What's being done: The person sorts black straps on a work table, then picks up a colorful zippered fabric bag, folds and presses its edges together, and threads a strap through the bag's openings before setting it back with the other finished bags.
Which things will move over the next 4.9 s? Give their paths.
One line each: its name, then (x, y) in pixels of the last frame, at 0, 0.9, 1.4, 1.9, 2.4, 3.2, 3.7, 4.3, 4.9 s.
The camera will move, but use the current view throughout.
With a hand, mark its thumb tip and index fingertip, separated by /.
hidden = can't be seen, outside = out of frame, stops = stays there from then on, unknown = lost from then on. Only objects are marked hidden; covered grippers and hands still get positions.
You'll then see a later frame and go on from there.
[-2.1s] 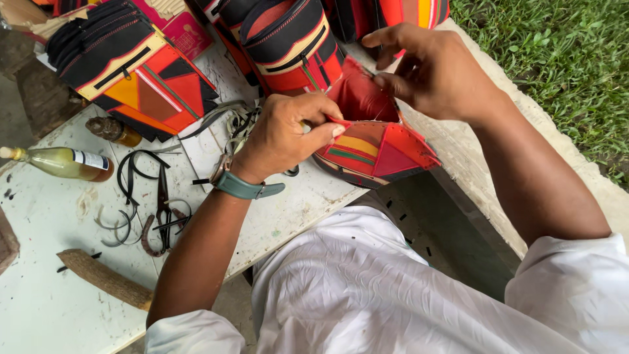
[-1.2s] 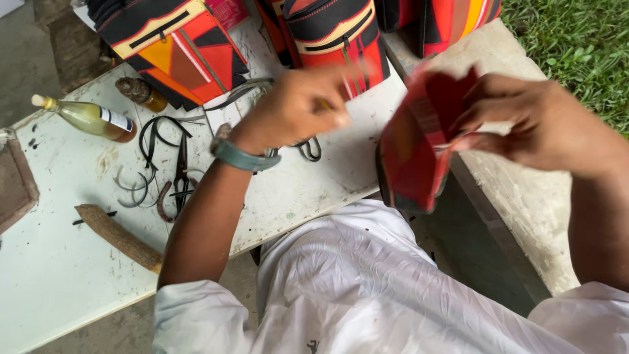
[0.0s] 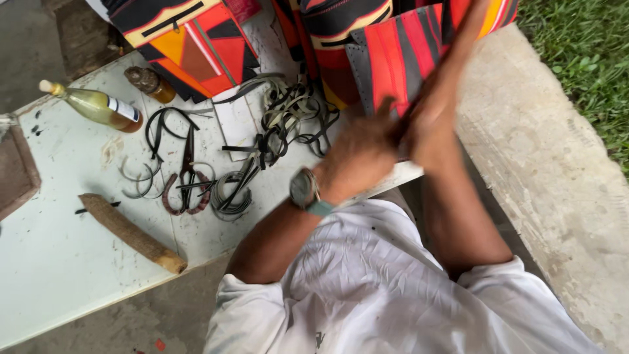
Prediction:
red and black patchwork bag with open ends: (398, 71) (398, 71) (398, 71) (398, 71) (417, 99) (449, 102) (442, 99) (463, 92) (442, 87)
left hand: (412, 151)/(428, 106) (412, 172)/(415, 153) (388, 101)/(396, 114) (415, 181)/(430, 138) (402, 177)/(390, 141) (415, 157)/(434, 119) (432, 163)/(443, 140) (431, 128)/(427, 115) (418, 114)/(431, 91)
right hand: (460, 83)/outside (367, 143)/(380, 38) (483, 107)/(474, 19) (440, 59)/outside (419, 83)/(437, 44) (459, 111)/(466, 89) (461, 113)/(469, 93) (510, 117)/(508, 79) (546, 88)/(572, 34)

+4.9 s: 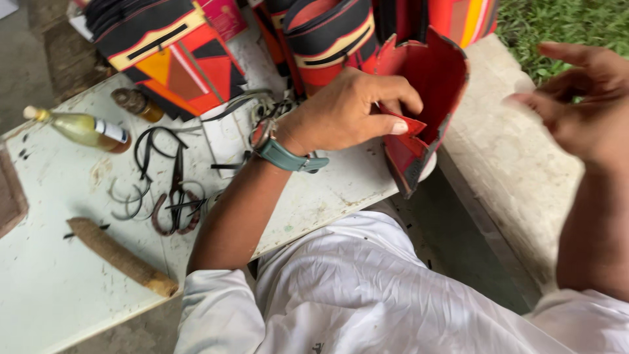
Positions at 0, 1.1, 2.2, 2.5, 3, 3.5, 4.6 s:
red and black patchwork bag with open ends: (418, 108) (440, 133) (440, 134) (440, 134) (440, 138) (441, 136) (430, 145)
left hand: (401, 129)/(413, 106) (422, 102)/(423, 99) (449, 91)/(442, 95) (447, 89)/(437, 93) (438, 97)/(427, 90) (441, 101)/(433, 93) (426, 121)/(420, 103)
right hand: (524, 100)/(546, 47) (469, 111)/(472, 97) (465, 105)/(464, 99) (463, 104)/(466, 100) (460, 107)/(465, 103) (462, 131)/(457, 101) (450, 142)/(452, 109)

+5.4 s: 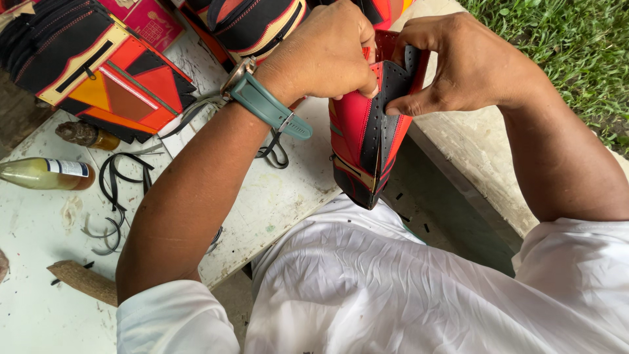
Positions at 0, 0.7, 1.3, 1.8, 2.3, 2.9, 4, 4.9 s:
red and black patchwork bag with open ends: (374, 123) (358, 116) (385, 87) (381, 101) (383, 97) (382, 97) (381, 99) (361, 154)
left hand: (366, 89)/(358, 72) (352, 83)/(352, 60) (382, 144)/(385, 133) (375, 99)/(349, 59) (375, 97)/(352, 69) (378, 98)/(354, 71) (380, 79)/(352, 53) (384, 115)/(356, 92)
right hand: (399, 114)/(400, 67) (392, 92)/(407, 13) (400, 113)/(431, 69) (394, 126)/(420, 76) (388, 119)/(419, 71) (386, 120)/(419, 70) (388, 119)/(416, 77) (401, 156)/(390, 99)

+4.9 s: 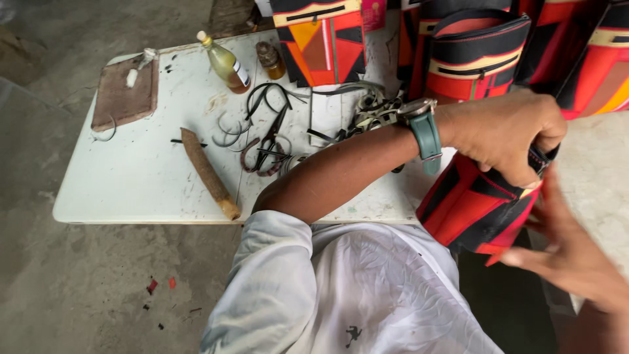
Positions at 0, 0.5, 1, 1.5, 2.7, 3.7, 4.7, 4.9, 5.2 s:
red and black patchwork bag with open ends: (484, 202) (491, 193) (529, 194) (553, 200) (519, 164) (519, 171) (515, 173) (514, 167) (509, 165)
left hand: (532, 183)/(521, 149) (534, 180)/(544, 157) (334, 206)/(333, 193) (369, 203)/(369, 187) (527, 144)/(538, 133) (534, 151)/(532, 148) (533, 139)/(525, 135) (539, 138)/(534, 121) (503, 154)/(501, 121)
right hand: (509, 230)/(532, 177) (532, 199)/(565, 133) (547, 212)/(573, 159) (567, 216)/(586, 172) (567, 164)/(559, 142) (564, 169)/(546, 166) (551, 153)/(555, 160) (553, 137)/(547, 135) (549, 129)/(533, 123)

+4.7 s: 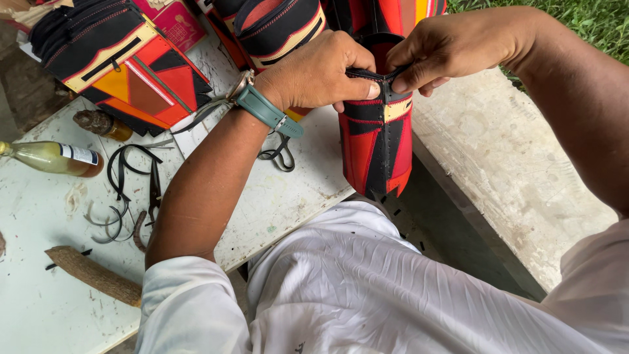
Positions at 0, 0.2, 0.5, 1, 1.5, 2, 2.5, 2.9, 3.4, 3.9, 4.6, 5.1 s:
red and black patchwork bag with open ends: (377, 123) (375, 117) (372, 116) (366, 117) (357, 119) (410, 93) (470, 82) hidden hidden hidden hidden hidden
left hand: (372, 89)/(367, 86) (377, 85)/(366, 71) (361, 110)/(345, 81) (349, 89)/(337, 78) (338, 95)/(327, 83) (294, 71)/(275, 29) (203, 169)/(196, 169) (128, 229)/(122, 233) (123, 255)/(139, 260) (212, 247)/(199, 242) (143, 234)/(126, 207) (135, 228)/(133, 224)
right hand: (392, 93)/(401, 95) (388, 77)/(387, 74) (382, 70)/(372, 68) (376, 91)/(364, 68) (357, 107)/(331, 59) (438, 99)/(440, 47) (474, 166)/(487, 156) (451, 184)/(454, 167) (348, 198)/(335, 182) (245, 237)/(224, 226) (268, 206)/(254, 202) (298, 194)/(286, 192)

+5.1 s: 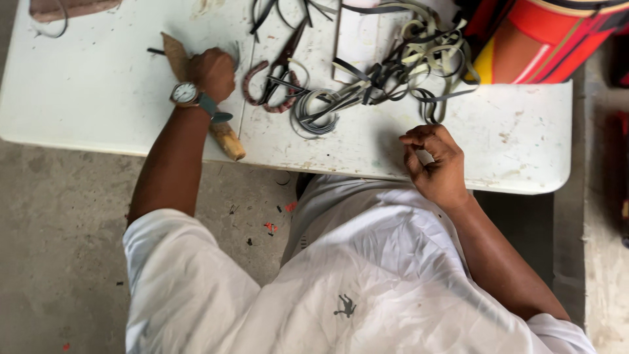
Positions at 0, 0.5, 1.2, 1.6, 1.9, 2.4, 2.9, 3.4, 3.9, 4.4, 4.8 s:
bunch of short curved gray straps: (232, 57) (337, 49) (504, 115) (510, 100) (517, 105) (503, 125) (469, 130) (457, 128) stops
single short dark strap: hidden hidden hidden hidden hidden hidden (324, 111) (322, 105) (320, 98) (337, 88) (284, 71)
left hand: (230, 71)/(230, 66) (318, 35)/(318, 38) (470, 117)/(479, 104) (460, 105)/(461, 97) (476, 114)/(490, 94) (470, 125)/(477, 115) (275, 106)/(270, 99) (346, 98)/(340, 95) (331, 84)/(330, 67) (339, 72)/(335, 67) (252, 50)/(251, 46)
right hand: (410, 151)/(403, 141) (452, 138)/(457, 122) (480, 144)/(494, 108) (494, 129)/(495, 119) (500, 122)/(496, 117) (543, 106)/(552, 105) (475, 121)/(487, 122) (454, 119)/(465, 107) (388, 72)/(388, 72) (346, 58)/(346, 70) (330, 62)/(333, 74)

